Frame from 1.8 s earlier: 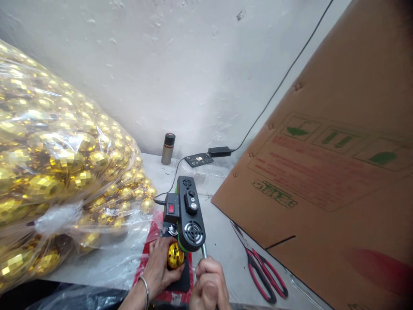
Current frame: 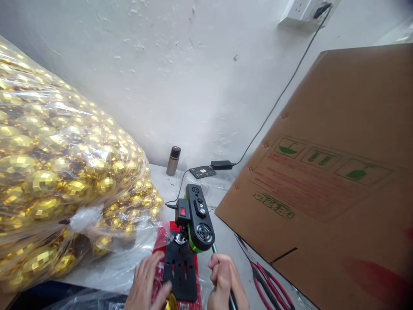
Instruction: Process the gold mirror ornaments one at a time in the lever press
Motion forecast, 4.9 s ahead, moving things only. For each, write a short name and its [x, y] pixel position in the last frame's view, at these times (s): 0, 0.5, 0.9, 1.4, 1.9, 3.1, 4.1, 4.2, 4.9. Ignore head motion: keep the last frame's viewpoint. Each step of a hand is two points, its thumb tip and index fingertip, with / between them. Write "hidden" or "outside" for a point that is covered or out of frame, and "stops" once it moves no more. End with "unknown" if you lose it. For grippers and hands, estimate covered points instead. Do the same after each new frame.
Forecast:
gold mirror ball ornament: hidden hidden [146, 256] [145, 273] [147, 271] [176, 261] [181, 265] stops
left hand: [163, 275]/[164, 254] [167, 215]/[161, 204] [156, 254]/[150, 245] [148, 270]/[143, 258] [152, 274]/[148, 253] [180, 268]/[175, 249] [184, 272]/[181, 256] [184, 272]/[181, 257] [184, 273]/[182, 252]
right hand: [225, 259]/[209, 273] [224, 261]/[210, 284] [223, 257]/[213, 283] [225, 255]/[212, 278] [226, 252]/[215, 275] [223, 258]/[212, 274] [220, 279]/[206, 293] stops

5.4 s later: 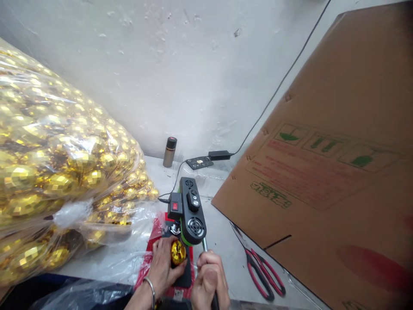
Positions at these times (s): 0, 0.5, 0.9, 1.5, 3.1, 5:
metal press lever with black grip: [207, 259] [202, 259] [218, 265] [211, 262] [213, 260] hidden
gold mirror ball ornament: [177, 252] [177, 252] [171, 269] hidden hidden hidden
left hand: [180, 260]/[178, 241] [181, 260]/[179, 241] [173, 285]/[170, 256] [120, 228]/[133, 215] [175, 258]/[171, 239] [178, 265]/[180, 247]
right hand: [212, 267]/[198, 283] [202, 273]/[190, 279] [217, 250]/[203, 267] [214, 255]/[200, 275] [217, 256]/[201, 275] unknown

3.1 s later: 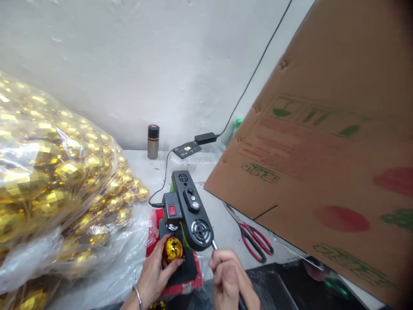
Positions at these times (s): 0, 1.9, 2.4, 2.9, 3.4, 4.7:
metal press lever with black grip: [223, 266] hidden [215, 261] [212, 257] [234, 272] [235, 275]
gold mirror ball ornament: [173, 250] [179, 250] [178, 249] [178, 247] [174, 262] hidden
left hand: [177, 257]/[170, 236] [181, 260]/[180, 242] [180, 260]/[180, 242] [181, 259]/[179, 241] [177, 277]/[175, 249] [148, 251]/[151, 239]

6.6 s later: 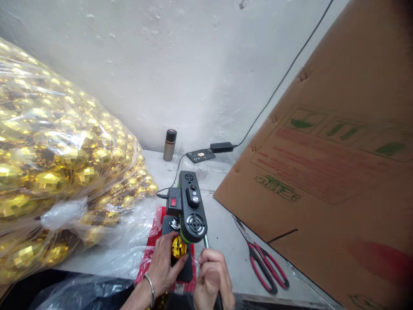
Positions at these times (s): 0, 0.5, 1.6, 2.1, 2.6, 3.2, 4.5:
metal press lever with black grip: [209, 257] [210, 258] [208, 256] [218, 268] [212, 261] [222, 264] [221, 266]
gold mirror ball ornament: hidden hidden hidden hidden hidden [130, 241] [177, 246]
left hand: [184, 252]/[179, 238] [183, 253]/[179, 237] [183, 251]/[179, 235] [183, 252]/[178, 235] [130, 214]/[135, 210] [139, 237]/[134, 226] [182, 253]/[177, 237]
right hand: [213, 266]/[199, 281] [212, 268]/[197, 280] [212, 271]/[195, 279] [218, 250]/[202, 267] [214, 254]/[199, 276] [218, 243]/[207, 270] [219, 250]/[205, 271]

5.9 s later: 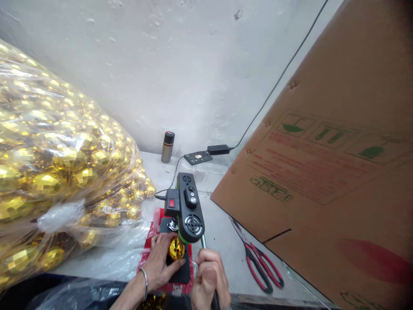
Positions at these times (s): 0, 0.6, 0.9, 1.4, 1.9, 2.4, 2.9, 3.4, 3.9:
metal press lever with black grip: [206, 257] [206, 257] [206, 258] [202, 260] [219, 261] [212, 271] [220, 264] stops
gold mirror ball ornament: hidden hidden hidden hidden hidden hidden [146, 243] [170, 244] [175, 249]
left hand: [182, 257]/[179, 240] [182, 258]/[178, 241] [182, 259]/[179, 238] [181, 257]/[179, 237] [177, 265]/[173, 242] [140, 212]/[147, 204] [145, 237]/[150, 235] [174, 249]/[169, 231] [180, 256]/[175, 236]
right hand: [209, 265]/[195, 280] [208, 267]/[195, 280] [212, 268]/[195, 281] [207, 269]/[191, 279] [215, 245]/[205, 269] [208, 255]/[196, 269] [215, 242]/[204, 267] [214, 247]/[202, 266] [212, 250]/[201, 269]

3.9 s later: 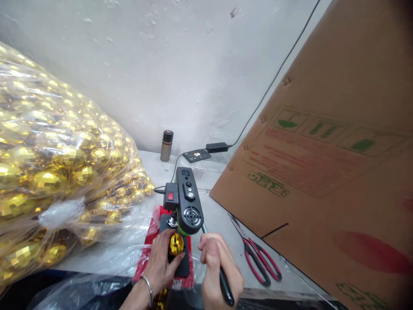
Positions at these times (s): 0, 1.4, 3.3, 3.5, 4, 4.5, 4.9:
metal press lever with black grip: [215, 257] [204, 249] [206, 250] [207, 251] [216, 256] [217, 253] [214, 255]
gold mirror ball ornament: hidden hidden hidden hidden [155, 249] [171, 244] [174, 244]
left hand: [180, 251]/[175, 232] [180, 250]/[175, 236] [128, 205]/[134, 198] [135, 209]/[136, 203] [160, 250]/[155, 232] [174, 249]/[174, 232] [180, 252]/[178, 235]
right hand: [210, 242]/[199, 260] [208, 261]/[194, 273] [208, 250]/[195, 272] [209, 249]/[195, 273] [215, 237]/[200, 260] [211, 236]/[201, 255] [211, 241]/[200, 258]

